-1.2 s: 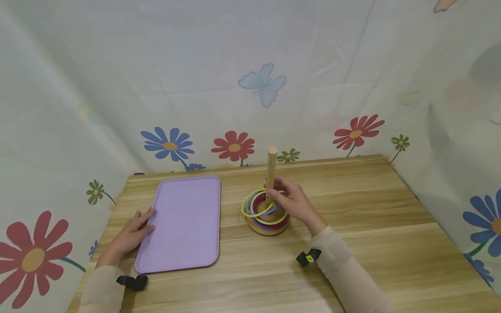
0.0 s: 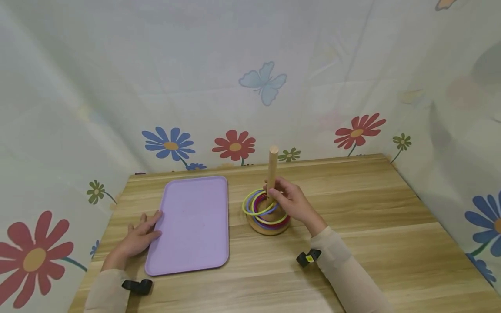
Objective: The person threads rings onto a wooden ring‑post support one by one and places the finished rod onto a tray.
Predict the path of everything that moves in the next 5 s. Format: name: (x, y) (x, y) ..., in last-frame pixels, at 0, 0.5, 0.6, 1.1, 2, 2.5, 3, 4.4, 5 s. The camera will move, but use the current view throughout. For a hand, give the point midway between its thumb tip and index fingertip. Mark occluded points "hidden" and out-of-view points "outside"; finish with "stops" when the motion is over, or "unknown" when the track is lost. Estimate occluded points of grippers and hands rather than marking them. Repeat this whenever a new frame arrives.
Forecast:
purple plastic tray: (192, 223) (195, 222) (195, 223) (200, 224) (216, 224) (226, 223) (240, 223) (266, 221) (266, 221)
left hand: (160, 219) (162, 220) (163, 220) (167, 221) (181, 221) (193, 221) (206, 221) (233, 218) (233, 218)

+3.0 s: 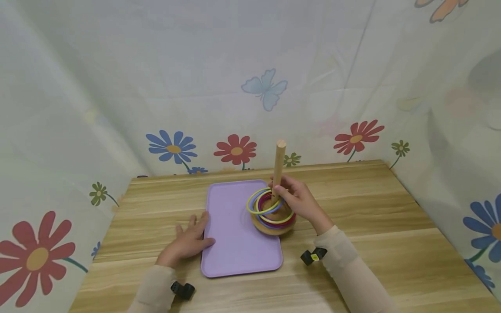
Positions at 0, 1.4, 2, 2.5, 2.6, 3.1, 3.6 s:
purple plastic tray: (240, 226) (266, 224) (266, 224) (266, 224) (266, 224) (268, 223) hidden
left hand: (207, 224) (234, 220) (233, 221) (234, 220) stops

